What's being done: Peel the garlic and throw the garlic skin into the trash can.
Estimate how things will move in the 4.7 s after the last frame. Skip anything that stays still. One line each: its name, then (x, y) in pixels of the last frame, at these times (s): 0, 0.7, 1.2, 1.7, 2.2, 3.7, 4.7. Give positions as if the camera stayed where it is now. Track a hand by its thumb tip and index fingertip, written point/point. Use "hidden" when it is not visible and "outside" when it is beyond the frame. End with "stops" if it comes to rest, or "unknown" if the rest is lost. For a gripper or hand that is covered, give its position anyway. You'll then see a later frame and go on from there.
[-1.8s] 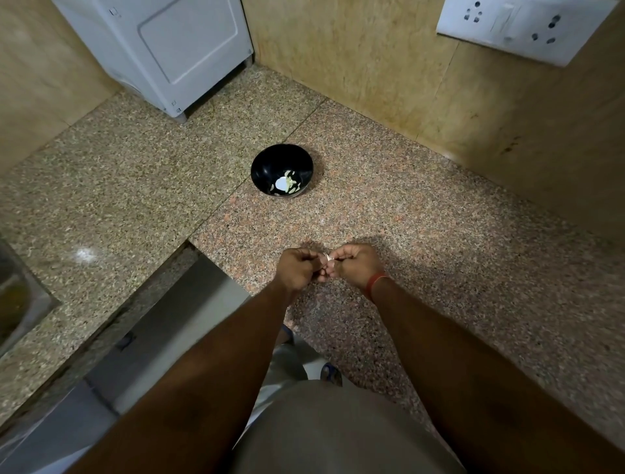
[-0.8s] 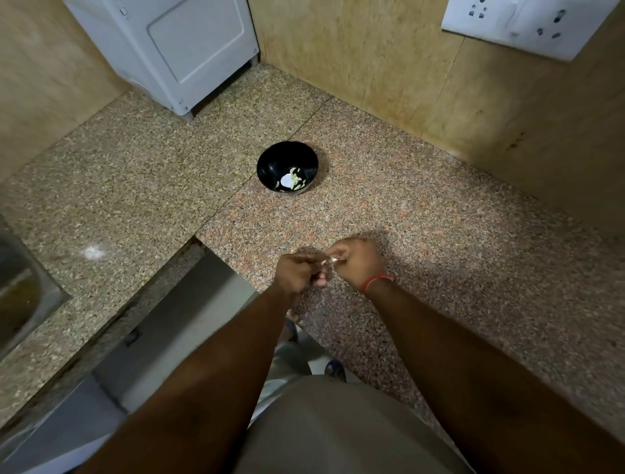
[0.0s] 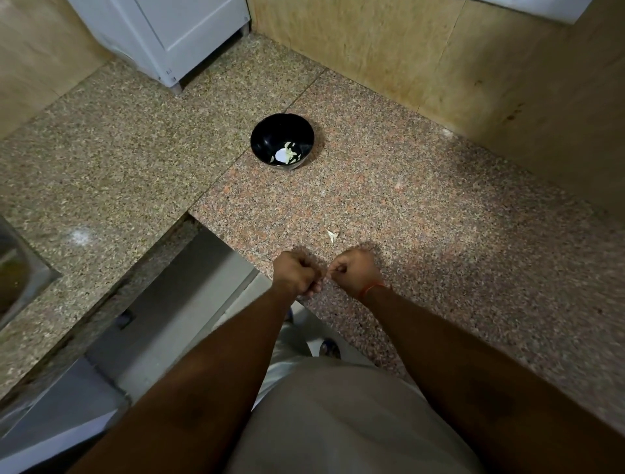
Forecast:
small garlic clove: (324, 272) (323, 271) (328, 270) (326, 268) (329, 261) stops
left hand: (322, 273)/(317, 279) (318, 274)/(315, 280) (321, 272)/(321, 279) (320, 266)/(323, 271) (321, 263)/(323, 267) (323, 257)/(322, 260) (322, 262)/(317, 267)
right hand: (338, 272)/(332, 277) (339, 273)/(332, 277) (338, 271)/(332, 276) (333, 266)/(331, 264) (336, 262)/(335, 259) (332, 254)/(331, 249) (332, 262)/(329, 246)

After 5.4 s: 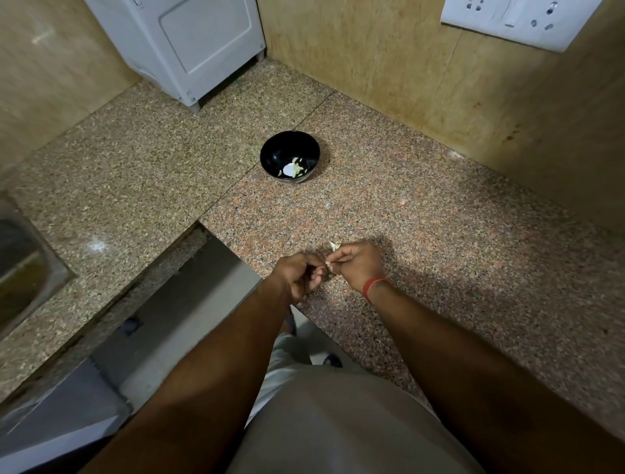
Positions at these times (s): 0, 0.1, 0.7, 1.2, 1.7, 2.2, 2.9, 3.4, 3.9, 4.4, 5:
small garlic clove: (327, 265) (327, 265) (326, 263) (329, 258) (333, 259) (330, 257) (330, 255) (329, 255) (328, 257) (327, 256) (327, 252)
left hand: (321, 269)/(322, 268) (319, 269)/(319, 268) (321, 268)/(321, 267) (322, 264)/(319, 268) (323, 265)/(324, 266) (325, 267)/(325, 268) (322, 263)/(322, 264) (322, 263)/(326, 260) (323, 258)/(321, 263) stops
right hand: (331, 270)/(329, 262) (330, 270)/(329, 262) (329, 268)/(328, 258) (332, 256)/(333, 252) (337, 258)/(334, 254) (335, 258)/(332, 254) (332, 253)/(330, 248) (333, 256)/(336, 255) (330, 260)/(329, 256) (330, 261)/(328, 257) (334, 260)/(329, 252)

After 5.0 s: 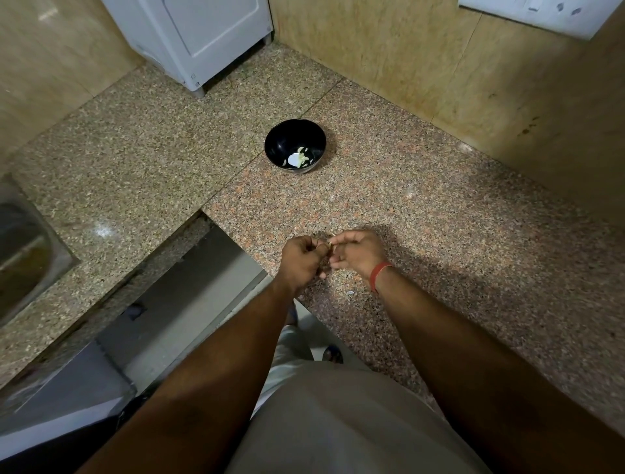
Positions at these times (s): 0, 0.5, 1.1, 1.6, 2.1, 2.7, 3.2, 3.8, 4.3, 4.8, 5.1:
small garlic clove: (330, 245) (331, 245) (331, 249) (328, 218) (304, 220) stops
left hand: (324, 248)/(325, 255) (321, 249)/(324, 256) (304, 253)/(308, 258) (294, 249)/(300, 249) (299, 248)/(305, 246) (304, 262)/(310, 251) (320, 276)/(325, 252) (319, 290)/(320, 257) (315, 298)/(311, 276) (310, 307)/(314, 281) (308, 318)/(310, 285)
right hand: (337, 253)/(333, 245) (335, 246)/(333, 243) (335, 250)/(331, 250) (326, 218)/(326, 215) (329, 213)/(323, 206) (356, 227)/(339, 221) (372, 270)/(355, 244) (368, 262)/(350, 234) (385, 317)/(380, 292) (381, 348)/(381, 324) (377, 366)/(376, 347)

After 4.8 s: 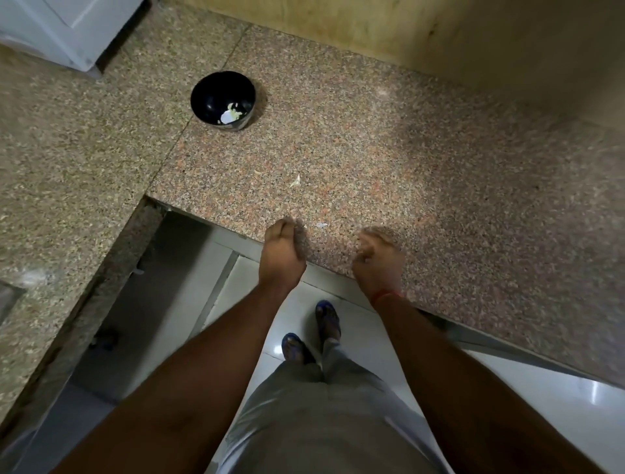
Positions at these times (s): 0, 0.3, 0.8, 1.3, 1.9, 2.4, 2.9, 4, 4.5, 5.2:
papery garlic skin scraps: (321, 225) (321, 225) (312, 226) (303, 228) (295, 242) (292, 254) (207, 348) (170, 455) hidden hidden
left hand: (291, 248)/(288, 224) (293, 259)/(285, 228) (289, 246)/(289, 238) (296, 249)/(290, 235) (284, 248)/(288, 248) (278, 261)/(287, 253) (202, 349)/(208, 348) (162, 459)/(164, 447) (162, 470)/(160, 461) (140, 439)/(143, 432)
right hand: (365, 257)/(359, 238) (367, 274)/(361, 261) (332, 243)/(325, 225) (312, 237)/(299, 224) (305, 248)/(298, 249) (301, 259)/(293, 257) (203, 345)/(198, 336) (168, 457)/(163, 459) (169, 452)/(152, 459) (146, 418)/(132, 410)

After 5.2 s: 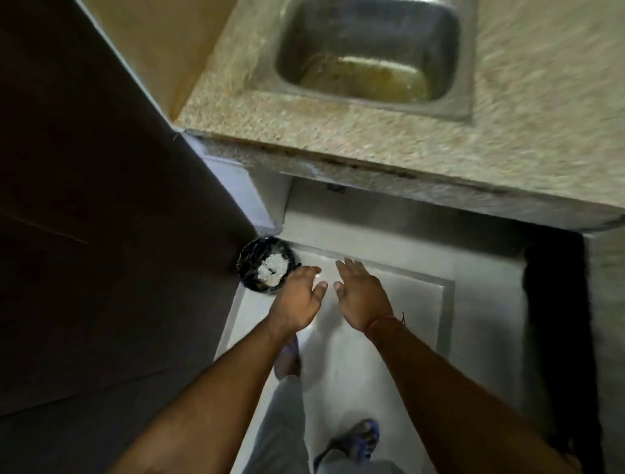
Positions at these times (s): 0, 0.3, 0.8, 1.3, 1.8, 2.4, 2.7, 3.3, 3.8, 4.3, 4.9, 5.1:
left hand: (323, 282)/(318, 276) (496, 335)/(475, 302) outside outside outside outside outside outside outside outside outside outside
right hand: (340, 280)/(341, 259) (518, 330)/(523, 291) outside outside outside outside outside outside outside outside outside outside

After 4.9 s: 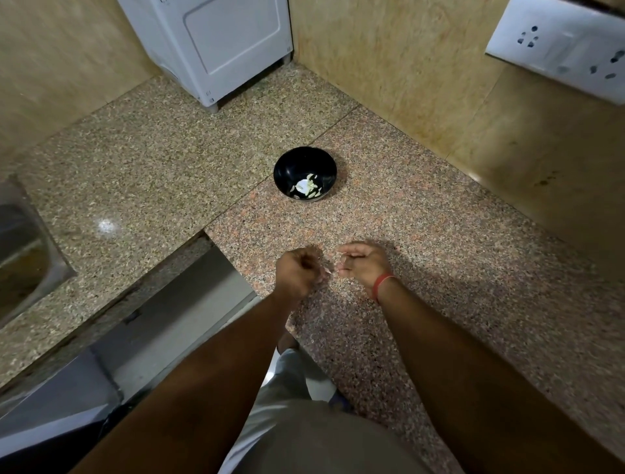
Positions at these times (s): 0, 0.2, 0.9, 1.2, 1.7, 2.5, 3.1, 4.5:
thin garlic clove: (341, 263) (341, 265) (325, 312) (325, 312) (330, 306) stops
left hand: (319, 274)/(319, 264) (320, 265)/(318, 259) (321, 311)/(323, 313) (320, 314)/(321, 318) (316, 318)/(324, 318) (325, 305)/(326, 313) (326, 306)/(328, 312) (321, 306)/(324, 316)
right hand: (343, 266)/(340, 252) (342, 275)/(339, 263) (328, 312)/(329, 309) (330, 316)/(329, 309) (331, 311)/(330, 306) (335, 311)/(334, 305) (333, 315)/(333, 306) (341, 309)/(339, 309)

